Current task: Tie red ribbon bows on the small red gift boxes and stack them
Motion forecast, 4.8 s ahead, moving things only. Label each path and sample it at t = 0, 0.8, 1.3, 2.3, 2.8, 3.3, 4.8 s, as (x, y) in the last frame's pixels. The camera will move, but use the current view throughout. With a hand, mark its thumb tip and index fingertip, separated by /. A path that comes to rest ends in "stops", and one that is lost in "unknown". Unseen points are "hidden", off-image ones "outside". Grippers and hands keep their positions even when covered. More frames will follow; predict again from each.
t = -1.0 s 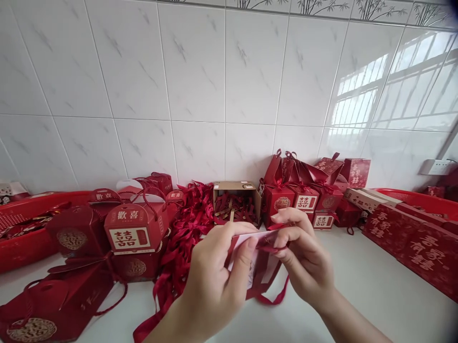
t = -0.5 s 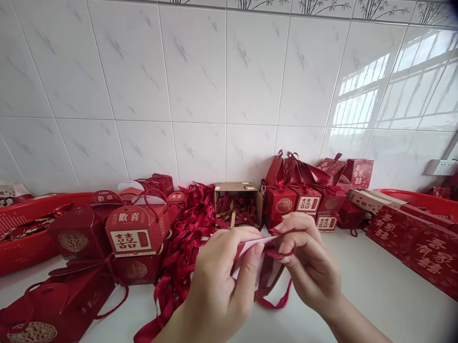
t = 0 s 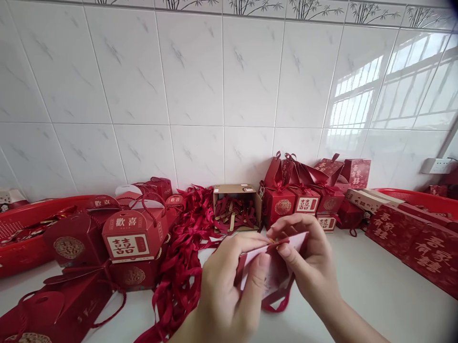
flat red gift box with pink couple picture and strap: (270, 269) (263, 278) (273, 278) (277, 266) (270, 283) (268, 283) (263, 249)
left hand: (264, 261)/(270, 248) (260, 242)/(254, 248) (274, 263)/(258, 238) (243, 257)/(240, 257) (213, 253)/(209, 242) (252, 284)/(271, 287) (253, 283)/(288, 292)
right hand: (276, 244)/(287, 230) (263, 250)/(273, 240) (270, 243)/(284, 240) (279, 239)/(295, 243) (278, 303)/(296, 308) (278, 302)/(295, 307) (293, 278)/(278, 261)

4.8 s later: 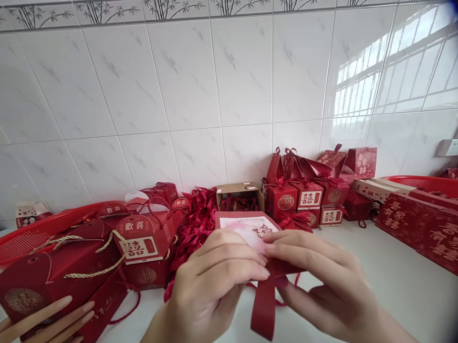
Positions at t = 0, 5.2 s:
small red gift box with cord handle: (147, 236) (218, 241)
red satin ribbon: (295, 282) (315, 255)
left hand: (247, 275)/(275, 281) (215, 240)/(197, 203)
right hand: (284, 269)/(266, 253) (293, 196)/(295, 203)

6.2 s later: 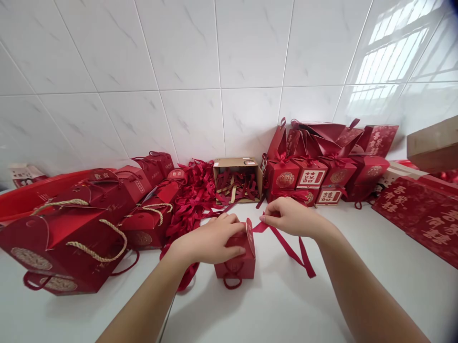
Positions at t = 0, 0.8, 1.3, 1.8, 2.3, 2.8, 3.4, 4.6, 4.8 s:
red satin ribbon: (290, 248) (286, 247) (286, 247) (283, 246) (284, 248) (283, 257) (270, 276) (250, 243) (246, 244)
left hand: (241, 251)/(241, 245) (241, 248)/(240, 244) (242, 248)/(242, 242) (241, 248)/(242, 243) (243, 228)/(247, 227) (244, 221)/(246, 228) (237, 220)/(237, 228) unknown
right hand: (263, 220)/(279, 226) (263, 218)/(277, 224) (263, 218)/(277, 223) (259, 216)/(276, 221) (253, 219)/(267, 229) (249, 222)/(261, 232) (241, 220)/(245, 222) (242, 201)/(242, 215) (237, 207)/(237, 218)

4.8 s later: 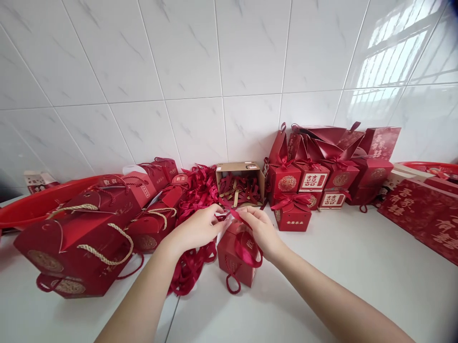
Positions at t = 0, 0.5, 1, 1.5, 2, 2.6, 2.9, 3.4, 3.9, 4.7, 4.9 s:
small red gift box with cord handle: (238, 255) (239, 258) (240, 260) (238, 260) (247, 267) (280, 331) (279, 325) (274, 311) (272, 307) stops
red satin ribbon: (248, 247) (253, 254) (253, 256) (240, 237) (249, 243) (280, 300) (277, 291) (272, 293) (271, 281) (267, 273) (268, 273)
left hand: (231, 221)/(228, 220) (230, 225)/(228, 226) (227, 227)/(227, 230) (154, 183)/(148, 172) (236, 226)/(232, 233) (248, 291)/(231, 325) (245, 285)/(229, 304) (246, 293)/(225, 310) (222, 333)/outside (184, 266)/(184, 272) (175, 268)/(178, 273)
right hand: (239, 210)/(240, 221) (235, 224)/(243, 235) (232, 225)/(235, 236) (282, 188)/(282, 185) (261, 249)/(267, 236) (310, 294)/(312, 296) (314, 279)/(316, 289) (308, 285)/(314, 304) (330, 328)/(332, 328) (337, 256)/(330, 246) (339, 259)/(336, 255)

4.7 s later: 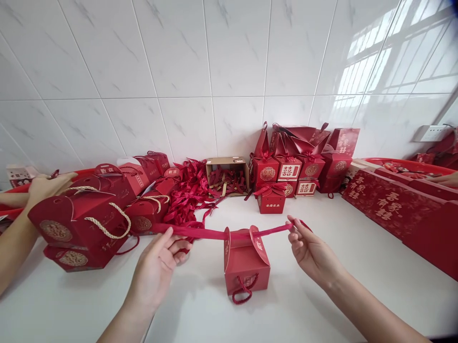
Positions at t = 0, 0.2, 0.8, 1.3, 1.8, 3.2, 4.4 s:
red satin ribbon: (242, 235) (242, 234) (241, 236) (243, 237) (241, 220) (256, 182) (254, 233)
left hand: (176, 231)/(176, 235) (169, 230)/(171, 235) (160, 242)/(163, 244) (159, 212)/(156, 218) (228, 160)/(228, 158) (258, 182)/(244, 181) (189, 226)/(193, 221)
right hand: (294, 221)/(291, 216) (295, 222)/(294, 221) (299, 223)/(298, 225) (311, 191)/(303, 198) (274, 157)/(274, 177) (263, 179)/(253, 183) (323, 232)/(322, 238)

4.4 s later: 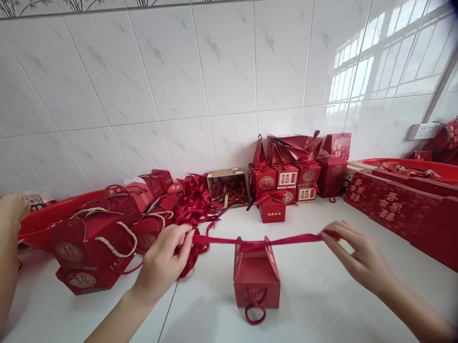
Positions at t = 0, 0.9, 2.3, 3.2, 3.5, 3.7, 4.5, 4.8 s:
red satin ribbon: (255, 243) (255, 256) (258, 260) (254, 249) (253, 252) (257, 251) (256, 262) (255, 261)
left hand: (193, 240)/(196, 234) (240, 256)/(238, 238) (235, 250)/(232, 256) (247, 245)/(254, 249) (242, 256)/(258, 242) (247, 264)/(264, 253) (252, 273)/(256, 270) (249, 265)/(242, 266)
right hand: (322, 238)/(322, 243) (267, 280)/(256, 242) (289, 248)/(300, 260) (272, 234)/(270, 243) (253, 255)/(257, 261) (260, 262)/(264, 261) (262, 271)/(262, 268) (269, 266)/(272, 260)

